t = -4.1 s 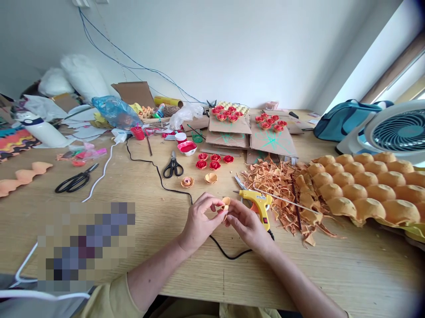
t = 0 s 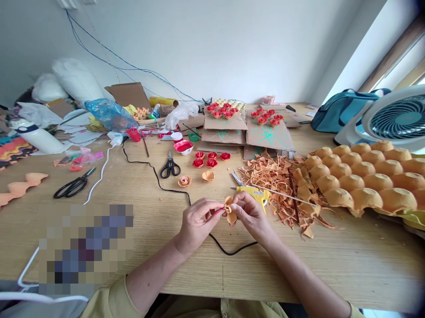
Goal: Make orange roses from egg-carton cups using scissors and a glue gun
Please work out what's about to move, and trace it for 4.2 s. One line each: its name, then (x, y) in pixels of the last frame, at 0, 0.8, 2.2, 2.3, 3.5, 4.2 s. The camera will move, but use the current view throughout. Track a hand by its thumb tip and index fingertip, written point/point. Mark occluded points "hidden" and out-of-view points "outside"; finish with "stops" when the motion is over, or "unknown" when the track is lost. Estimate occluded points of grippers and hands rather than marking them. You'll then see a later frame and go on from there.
orange egg-carton rose: (229, 210) (230, 219) stops
left hand: (222, 211)/(225, 210) (224, 219)/(229, 219) (227, 219)/(231, 220) (227, 220)/(231, 220) (223, 211)/(229, 210) (216, 202)/(219, 205)
right hand: (232, 205)/(234, 207) (237, 218)/(233, 220) (237, 216)/(236, 222) (236, 216)/(236, 222) (236, 216)/(231, 218) (237, 216)/(230, 218)

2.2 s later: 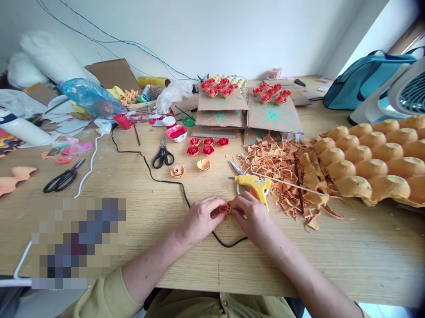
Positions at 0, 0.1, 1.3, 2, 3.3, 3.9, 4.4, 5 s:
orange egg-carton rose: (228, 209) (228, 209) (228, 212) (228, 213) (225, 210) (224, 210) (223, 210) (219, 204)
left hand: (223, 211)/(227, 212) (224, 212)/(227, 212) (218, 203)/(224, 203) (211, 194)/(214, 197) (222, 221)/(231, 195) (227, 221)/(228, 205) (227, 218)/(223, 206) (221, 211)/(219, 204)
right hand: (234, 208)/(233, 215) (233, 208)/(233, 215) (233, 208)/(227, 210) (234, 208)/(226, 211) (235, 208)/(225, 207) (233, 210)/(225, 212) (232, 210)/(225, 215) (242, 199)/(248, 210)

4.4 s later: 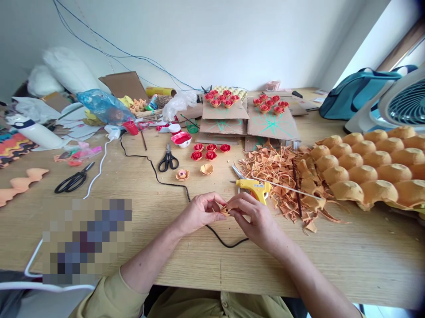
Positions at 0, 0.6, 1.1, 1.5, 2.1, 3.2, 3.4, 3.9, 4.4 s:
orange egg-carton rose: (225, 210) (222, 204) (218, 198) (218, 196) (210, 190) (209, 191) stops
left hand: (230, 218)/(225, 208) (224, 211)/(222, 204) (222, 205)/(220, 196) (221, 202)/(221, 191) (213, 196)/(212, 186) (214, 196)/(211, 187) stops
right hand: (234, 210)/(227, 215) (243, 200)/(249, 210) (255, 198)/(249, 202) (250, 208)/(256, 211) (255, 198)/(267, 197) (266, 201)/(247, 210) (265, 203)/(247, 210) (265, 204)/(249, 211) (264, 206)/(249, 214)

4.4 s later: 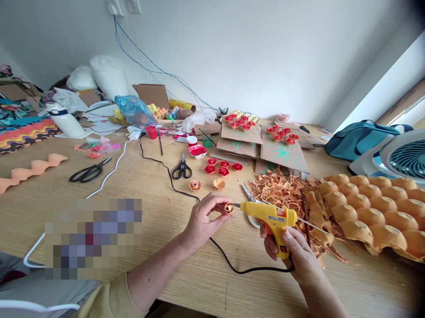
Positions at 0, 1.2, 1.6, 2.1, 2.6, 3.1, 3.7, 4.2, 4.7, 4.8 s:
orange egg-carton rose: (228, 208) (244, 231) (243, 232) (243, 234) (244, 236) (244, 238) (244, 235) stops
yellow glue gun: (272, 220) (263, 214) (262, 214) stops
left hand: (232, 215)/(232, 204) (249, 241)/(247, 228) (250, 242)/(246, 230) (251, 244)/(246, 234) (252, 245)/(247, 236) (251, 249)/(247, 239) (251, 247)/(250, 234) stops
right hand: (281, 230)/(264, 236) (252, 230)/(250, 219) (249, 234)/(248, 220) (249, 236)/(248, 222) (251, 231)/(248, 214) (251, 233)/(247, 214) (252, 232)/(249, 215) (251, 232)/(247, 218) stops

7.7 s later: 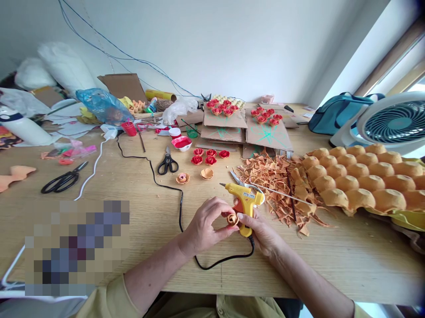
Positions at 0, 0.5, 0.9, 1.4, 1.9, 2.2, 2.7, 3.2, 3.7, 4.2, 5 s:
orange egg-carton rose: (232, 218) (233, 220) (231, 218) (231, 218) (232, 218) (231, 216) (232, 216) (232, 219) (232, 219) (235, 213) (243, 214)
yellow glue gun: (246, 200) (246, 200) (245, 199) (245, 199) (246, 199) (245, 198) (247, 197) (248, 199) (247, 199) (250, 196) (255, 196)
left hand: (239, 227)/(235, 218) (239, 227)/(236, 217) (239, 226)/(235, 217) (239, 228)/(236, 216) (238, 224)/(236, 218) (240, 226)/(236, 214) (237, 222)/(236, 214) (239, 225)/(239, 217) (239, 225)/(238, 217) (221, 204)/(216, 204) (216, 196)/(212, 199)
right hand: (237, 216)/(235, 201) (238, 215)/(236, 200) (237, 214)/(236, 205) (236, 213)/(235, 205) (237, 213)/(237, 203) (237, 212)/(236, 204) (238, 213)/(238, 201) (238, 216)/(235, 197) (238, 214)/(236, 203) (240, 210)/(240, 202) (247, 211)/(243, 198)

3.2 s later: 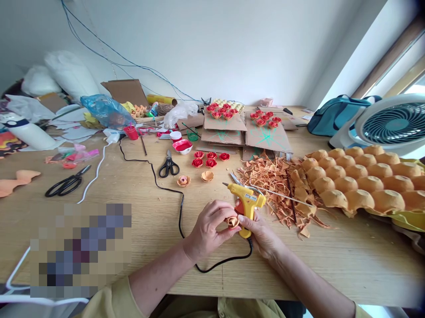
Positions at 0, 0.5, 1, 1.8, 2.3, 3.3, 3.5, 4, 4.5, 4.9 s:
orange egg-carton rose: (232, 221) (232, 221) (235, 215) (243, 215) (243, 213) (234, 216) (226, 210) (211, 193) stops
yellow glue gun: (248, 201) (247, 200) (250, 198) (254, 197) (254, 196) (251, 199) (254, 199) (255, 211) stops
left hand: (239, 226)/(239, 218) (239, 226)/(238, 219) (221, 205)/(217, 206) (216, 198)/(213, 201) (221, 203)/(220, 213) (240, 227)/(238, 210) (230, 216)/(232, 207) (213, 197)/(215, 189) (212, 198)/(218, 189) (212, 198)/(219, 188)
right hand: (238, 217)/(236, 199) (238, 216)/(237, 205) (240, 212)/(240, 203) (246, 212)/(243, 200) (247, 211)/(244, 193) (238, 211)/(238, 206) (242, 210)/(238, 205) (249, 218)/(243, 229) stops

